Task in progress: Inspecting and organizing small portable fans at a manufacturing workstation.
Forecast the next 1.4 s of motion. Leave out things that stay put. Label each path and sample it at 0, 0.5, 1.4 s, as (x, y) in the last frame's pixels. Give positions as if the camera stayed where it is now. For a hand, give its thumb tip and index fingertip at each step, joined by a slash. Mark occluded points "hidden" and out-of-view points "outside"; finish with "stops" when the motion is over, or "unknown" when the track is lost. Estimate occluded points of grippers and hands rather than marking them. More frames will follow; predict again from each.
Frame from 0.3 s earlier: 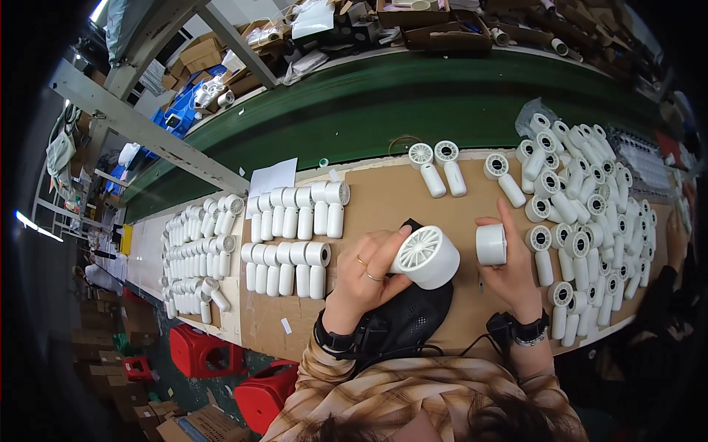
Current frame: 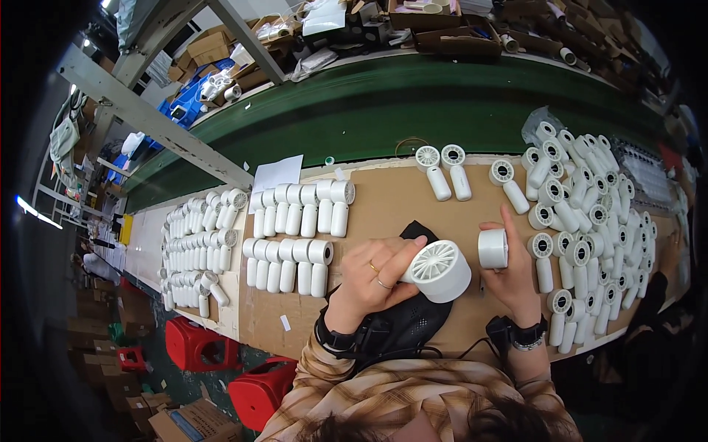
white handheld fan: (434, 272) (409, 222) (407, 226)
white handheld fan: (492, 250) (496, 242) (475, 230)
left hand: (422, 272)/(421, 238) (411, 242)/(401, 221) (416, 251)/(431, 228)
right hand: (488, 259)/(505, 206) (480, 259)/(500, 203) (469, 247)/(450, 205)

